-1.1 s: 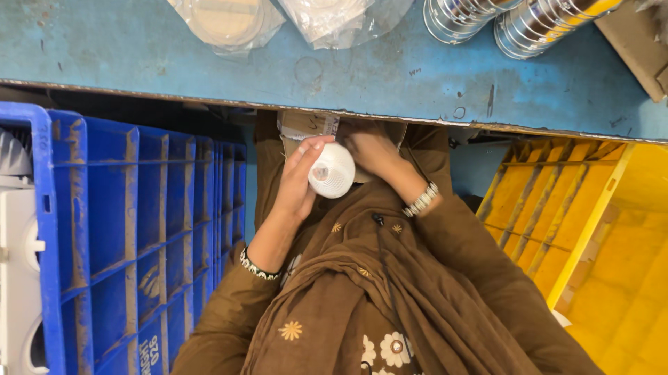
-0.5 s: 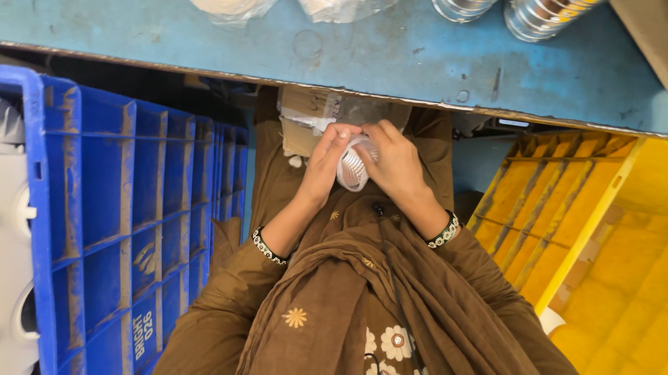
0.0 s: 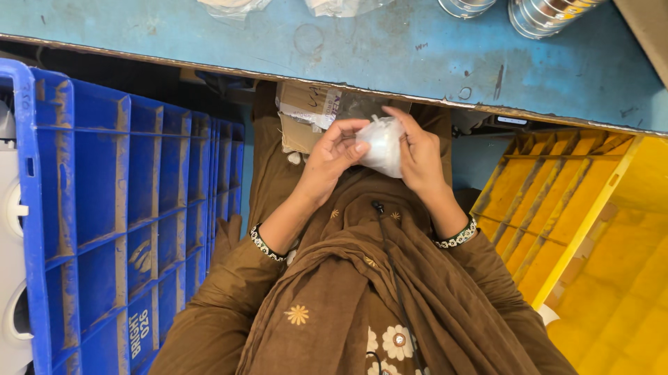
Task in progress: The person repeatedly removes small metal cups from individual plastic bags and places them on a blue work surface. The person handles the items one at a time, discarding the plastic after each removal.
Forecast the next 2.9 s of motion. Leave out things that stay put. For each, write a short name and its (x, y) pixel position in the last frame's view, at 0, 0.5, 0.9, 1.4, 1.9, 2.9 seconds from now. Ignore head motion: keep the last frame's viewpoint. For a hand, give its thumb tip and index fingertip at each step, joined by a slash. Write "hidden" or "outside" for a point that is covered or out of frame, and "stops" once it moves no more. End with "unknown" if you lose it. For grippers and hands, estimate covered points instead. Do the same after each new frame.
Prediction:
small shiny metal cup: (381, 148) (389, 143) (361, 133) (368, 136) (356, 149) (421, 131)
small clear plastic bag: (380, 145) (386, 141) (359, 129) (367, 132) (357, 137) (368, 109)
left hand: (358, 144)/(364, 129) (354, 135)/(354, 129) (331, 118)/(331, 112) (359, 150)/(353, 114) (337, 117)/(335, 113) (356, 112)/(363, 105)
right hand: (396, 134)/(387, 107) (400, 134)/(390, 118) (389, 138)/(375, 130) (383, 141)/(380, 123) (390, 139)/(367, 134) (414, 164)/(423, 162)

